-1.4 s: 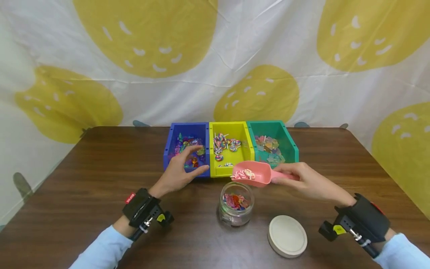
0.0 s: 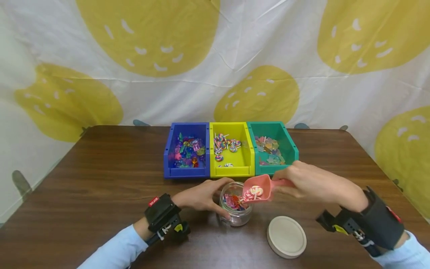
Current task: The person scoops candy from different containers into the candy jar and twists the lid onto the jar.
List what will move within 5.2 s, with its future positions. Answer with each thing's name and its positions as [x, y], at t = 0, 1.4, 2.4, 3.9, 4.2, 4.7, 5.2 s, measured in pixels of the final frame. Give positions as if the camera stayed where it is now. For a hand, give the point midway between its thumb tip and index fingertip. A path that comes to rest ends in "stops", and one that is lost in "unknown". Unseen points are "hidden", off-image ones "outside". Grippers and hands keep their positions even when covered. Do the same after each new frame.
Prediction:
pink plastic scoop: [261, 188] [265, 182] [283, 145] [275, 152] [273, 148] [269, 145] [266, 146]
left hand: [229, 195] [229, 194] [182, 145] [168, 147] stops
right hand: [269, 188] [274, 183] [287, 149] [273, 143] [274, 143] [272, 143] [266, 147]

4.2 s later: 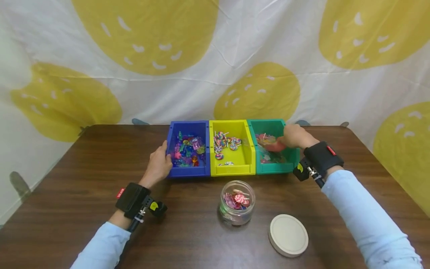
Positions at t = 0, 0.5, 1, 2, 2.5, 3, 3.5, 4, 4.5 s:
pink plastic scoop: [273, 146] [270, 143] [267, 144] [266, 144] [265, 141] [265, 142] [266, 138] [273, 135] [270, 140]
left hand: [168, 146] [168, 147] [168, 147] [170, 146] [169, 146] [169, 146] [168, 147] [183, 140] [217, 166]
right hand: [275, 141] [273, 141] [266, 145] [267, 145] [264, 144] [261, 148] [265, 145] [273, 144] [272, 152]

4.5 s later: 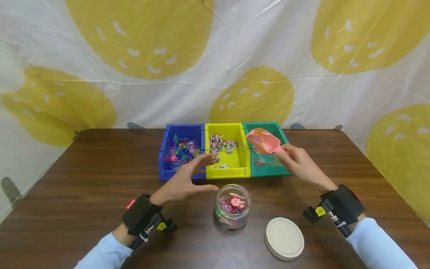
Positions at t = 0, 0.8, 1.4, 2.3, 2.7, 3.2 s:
pink plastic scoop: [265, 142] [258, 181] [260, 193] [262, 191] [262, 190] [253, 157]
left hand: [213, 167] [228, 195] [228, 196] [227, 196] [228, 196] [201, 158]
right hand: [268, 154] [268, 184] [269, 190] [273, 191] [271, 190] [261, 161]

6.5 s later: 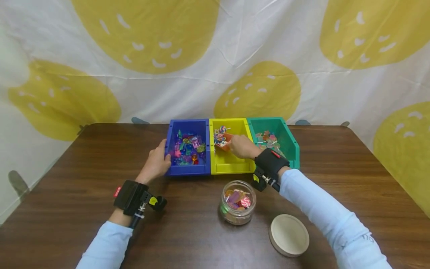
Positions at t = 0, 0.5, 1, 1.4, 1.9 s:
pink plastic scoop: hidden [225, 144] [226, 141] [231, 137] [234, 134]

